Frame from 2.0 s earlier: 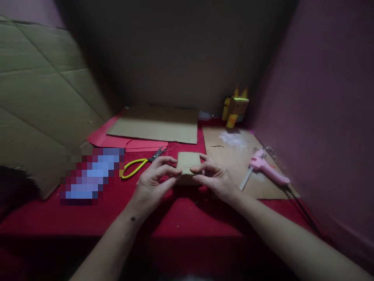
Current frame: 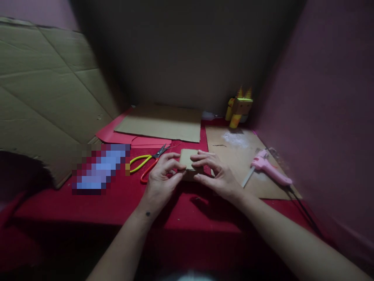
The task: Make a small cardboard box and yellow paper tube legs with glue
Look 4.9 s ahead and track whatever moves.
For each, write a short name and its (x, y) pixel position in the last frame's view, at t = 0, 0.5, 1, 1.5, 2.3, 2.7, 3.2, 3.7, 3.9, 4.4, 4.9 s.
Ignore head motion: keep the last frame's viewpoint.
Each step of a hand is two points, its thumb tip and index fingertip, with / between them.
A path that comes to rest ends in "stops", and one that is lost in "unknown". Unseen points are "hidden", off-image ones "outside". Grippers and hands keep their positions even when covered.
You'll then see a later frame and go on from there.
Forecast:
small cardboard box: (190, 163) (190, 163) (189, 163) (190, 163) (190, 163) (189, 162) (189, 163) (188, 163) (192, 164) (197, 168) (191, 168)
left hand: (183, 171)/(184, 171) (190, 171)/(190, 168) (190, 171)/(190, 170) (189, 171)/(190, 170) (188, 173)/(188, 166) (189, 171)/(188, 167) (185, 174)/(187, 171) (188, 179)/(182, 144) (188, 175)/(180, 149) (190, 190)/(181, 155) (184, 179)/(182, 158)
right hand: (195, 177)/(193, 168) (193, 172)/(192, 168) (197, 177)/(193, 166) (200, 172)/(200, 173) (198, 176)/(198, 171) (191, 171)/(188, 168) (192, 172)/(188, 168) (196, 170)/(190, 167) (206, 165)/(203, 148) (210, 177)/(204, 145) (200, 161)/(200, 146)

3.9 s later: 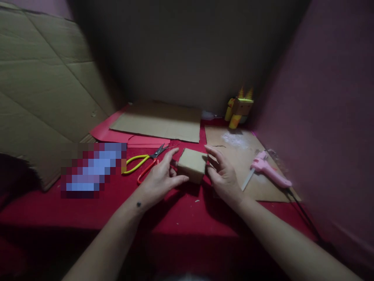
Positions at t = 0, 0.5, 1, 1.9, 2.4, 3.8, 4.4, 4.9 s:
small cardboard box: (192, 165) (197, 170) (191, 169) (185, 169) stops
pink hot glue gun: (268, 169) (268, 169) (268, 169) (268, 169) (268, 169) (257, 190) (236, 195) (235, 194)
left hand: (188, 177)/(180, 149) (191, 192)/(181, 156) (184, 181)/(182, 159) (188, 184)/(182, 152) (185, 181)/(186, 170) (189, 183)/(174, 152) stops
right hand: (207, 167)/(204, 149) (210, 179)/(205, 146) (201, 162)/(201, 146) (195, 180)/(190, 172) (195, 179)/(190, 173) (255, 199)/(249, 210) (235, 207)/(234, 218) (231, 205)/(233, 217)

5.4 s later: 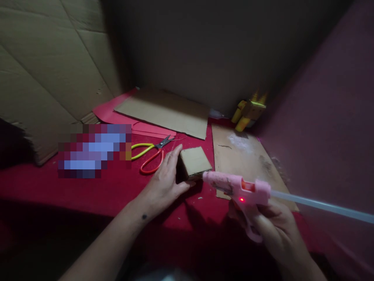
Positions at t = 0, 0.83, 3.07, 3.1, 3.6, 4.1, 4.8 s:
pink hot glue gun: (246, 195) (249, 193) (247, 205) (247, 205) (246, 206) (257, 191) (269, 176)
left hand: (192, 180)/(182, 147) (193, 180)/(185, 146) (194, 180)/(186, 147) (194, 180)/(186, 147) (193, 179)/(185, 146) (193, 181)/(185, 146) (192, 177)/(193, 155)

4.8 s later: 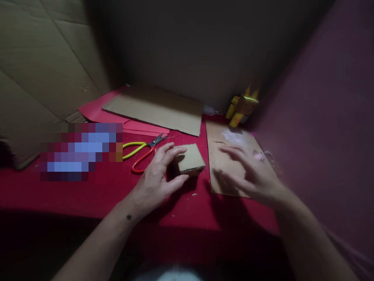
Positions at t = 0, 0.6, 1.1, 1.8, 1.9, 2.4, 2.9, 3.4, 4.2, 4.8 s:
left hand: (185, 175)/(186, 152) (184, 172)/(189, 162) (183, 171)/(188, 166) (179, 172)/(182, 170) (177, 172)/(183, 173) (180, 173)/(182, 175) (180, 174)/(182, 174) (185, 172)/(185, 170) stops
right hand: (229, 172)/(225, 152) (192, 173)/(192, 166) (189, 174)/(191, 172) (193, 175)/(191, 174) (193, 175)/(191, 174) (193, 175)/(191, 174) (192, 174)/(192, 172) (191, 173)/(192, 171) (193, 174)/(195, 169) (194, 172)/(198, 171)

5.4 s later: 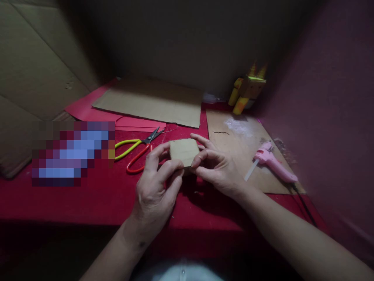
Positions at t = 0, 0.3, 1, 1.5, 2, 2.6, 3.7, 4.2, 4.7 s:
left hand: (178, 172)/(185, 170) (179, 170)/(185, 168) (179, 171)/(185, 169) (180, 170)/(184, 168) (177, 166)/(173, 157) (177, 167)/(175, 158) (157, 191)/(166, 183) (161, 168)/(159, 180) (157, 169)/(155, 173)
right hand: (194, 171)/(194, 169) (192, 172)/(194, 168) (191, 171)/(196, 168) (186, 164)/(197, 165) stops

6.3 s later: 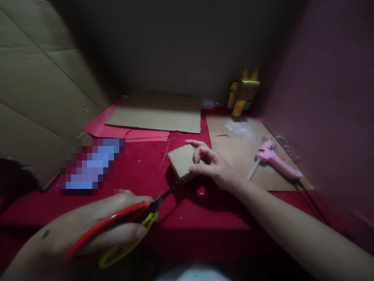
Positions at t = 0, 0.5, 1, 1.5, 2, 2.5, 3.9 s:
right hand: (189, 169)/(200, 166) (189, 169)/(200, 167) (194, 166)/(199, 168) (187, 177)/(194, 168) (186, 177)/(184, 176) (184, 170)/(186, 174) (182, 172)/(186, 170)

